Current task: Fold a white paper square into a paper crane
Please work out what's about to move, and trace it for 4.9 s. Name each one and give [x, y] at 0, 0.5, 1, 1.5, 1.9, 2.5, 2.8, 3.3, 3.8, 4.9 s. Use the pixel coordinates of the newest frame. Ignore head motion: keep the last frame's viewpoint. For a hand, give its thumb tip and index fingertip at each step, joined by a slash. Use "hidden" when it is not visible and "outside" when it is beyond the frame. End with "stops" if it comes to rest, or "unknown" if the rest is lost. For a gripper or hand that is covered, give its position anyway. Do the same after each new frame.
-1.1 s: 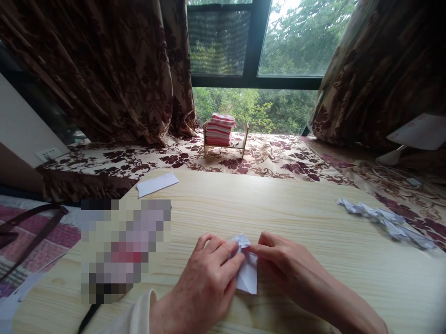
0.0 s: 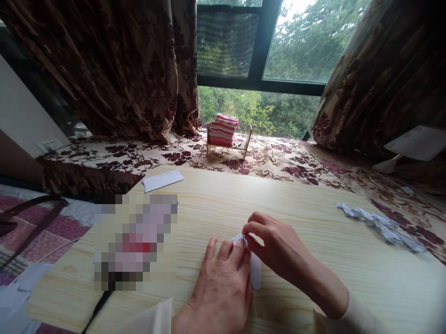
right hand: [249, 235]/[245, 240] [250, 237]/[247, 238] [248, 237]/[246, 240] [247, 233]/[247, 238] [252, 239]/[252, 236] [248, 239]/[245, 247] [250, 240]/[238, 242] [252, 243]/[238, 248] [256, 242]/[241, 248] [266, 247]/[245, 252]

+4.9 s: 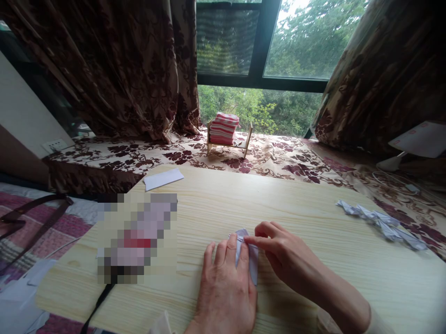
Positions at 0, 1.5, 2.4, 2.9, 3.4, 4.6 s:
white creased origami paper square: [251, 256] [249, 258] [240, 251] [251, 267] [242, 262] [252, 232]
left hand: [246, 272]/[246, 243] [242, 253]/[248, 234] [232, 219]/[231, 226] [243, 246]/[239, 244] [239, 244]/[245, 240] [255, 208]/[259, 220]
right hand: [263, 244]/[242, 248] [263, 255]/[252, 250] [245, 231]/[242, 225] [252, 241]/[251, 237] [255, 247]/[259, 251] [268, 216]/[267, 219]

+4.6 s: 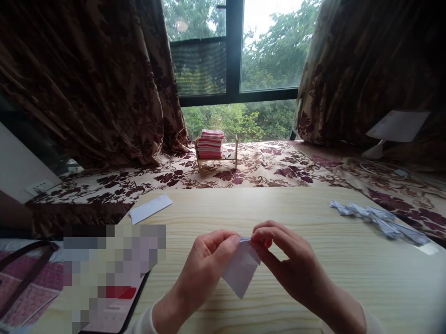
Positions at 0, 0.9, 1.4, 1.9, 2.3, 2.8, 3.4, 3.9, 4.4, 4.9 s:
white creased origami paper square: [241, 266] [244, 281] [243, 267] [248, 263] [245, 264] [246, 263] [249, 272] [249, 273] stops
left hand: [241, 237]/[249, 248] [246, 244]/[251, 265] [239, 237]/[248, 250] [249, 242]/[251, 246] [249, 242]/[246, 248] [249, 246]/[249, 250] [248, 241]/[254, 241] [247, 244]/[256, 251] [246, 246]/[254, 253] [245, 243]/[250, 257]
right hand: [256, 242]/[254, 248] [252, 252]/[250, 259] [252, 243]/[252, 233] [251, 244]/[249, 242] [253, 244]/[245, 239] [252, 244]/[241, 239] [249, 246]/[238, 242] [253, 245]/[238, 242] stops

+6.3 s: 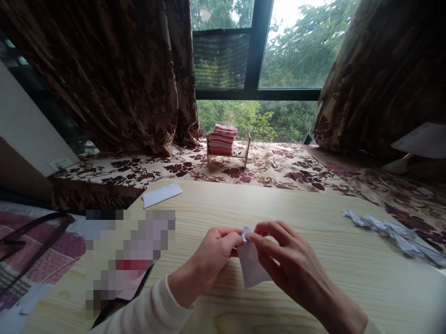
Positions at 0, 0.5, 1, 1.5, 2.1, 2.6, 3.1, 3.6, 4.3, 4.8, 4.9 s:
white creased origami paper square: [252, 261] [260, 258] [260, 260] [260, 258] [259, 255] [261, 244] [258, 234] [260, 235] [252, 241] [253, 255] [253, 256]
left hand: [251, 241]/[264, 245] [252, 234]/[267, 245] [253, 236]/[270, 241] [254, 238]/[270, 242] [253, 238]/[269, 236] [251, 233]/[264, 233] [248, 237]/[255, 230] [250, 237]/[261, 238] [250, 236]/[261, 243] stops
right hand: [261, 247]/[242, 236] [267, 243]/[248, 233] [263, 242]/[249, 234] [263, 240]/[252, 230] [263, 240]/[251, 227] [267, 231]/[260, 233] [272, 230]/[270, 231] [271, 229]/[268, 233] [266, 237]/[260, 238] [268, 238]/[263, 244] [268, 239]/[263, 245]

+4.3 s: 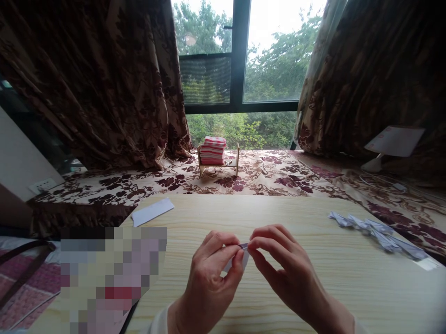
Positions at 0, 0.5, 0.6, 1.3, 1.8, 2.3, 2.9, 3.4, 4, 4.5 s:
white creased origami paper square: [240, 255] [242, 269] [242, 271] [242, 270] [239, 268] [244, 276] [246, 273] [252, 289] [250, 290] [248, 298]
left hand: [238, 249]/[249, 256] [241, 251]/[249, 258] [241, 251]/[248, 259] [239, 254]/[246, 259] [240, 255]/[247, 259] [241, 251]/[249, 251] [239, 247]/[245, 262] [242, 255]/[243, 270] [242, 249]/[238, 267] [242, 249]/[239, 267]
right hand: [254, 249]/[247, 251] [255, 250]/[250, 257] [255, 251]/[251, 258] [250, 248]/[250, 242] [250, 251]/[254, 256] [252, 251]/[255, 260] [249, 246]/[250, 258] [250, 251]/[258, 271] [245, 255]/[256, 275] [243, 256]/[250, 280]

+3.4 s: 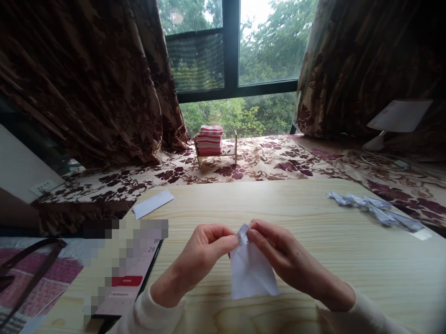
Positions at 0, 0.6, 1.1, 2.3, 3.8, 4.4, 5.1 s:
white creased origami paper square: [250, 268] [248, 269] [246, 276] [250, 249] [244, 210] [245, 212] [243, 209]
left hand: [240, 237]/[241, 252] [239, 233]/[237, 249] [240, 232]/[237, 249] [239, 235]/[241, 247] [242, 229]/[241, 243] [243, 231]/[244, 239] [243, 228]/[241, 237]
right hand: [247, 234]/[255, 252] [242, 238]/[255, 255] [240, 239]/[249, 260] [251, 232]/[253, 244] [247, 225]/[248, 237] [243, 227]/[241, 235] [245, 224]/[241, 231]

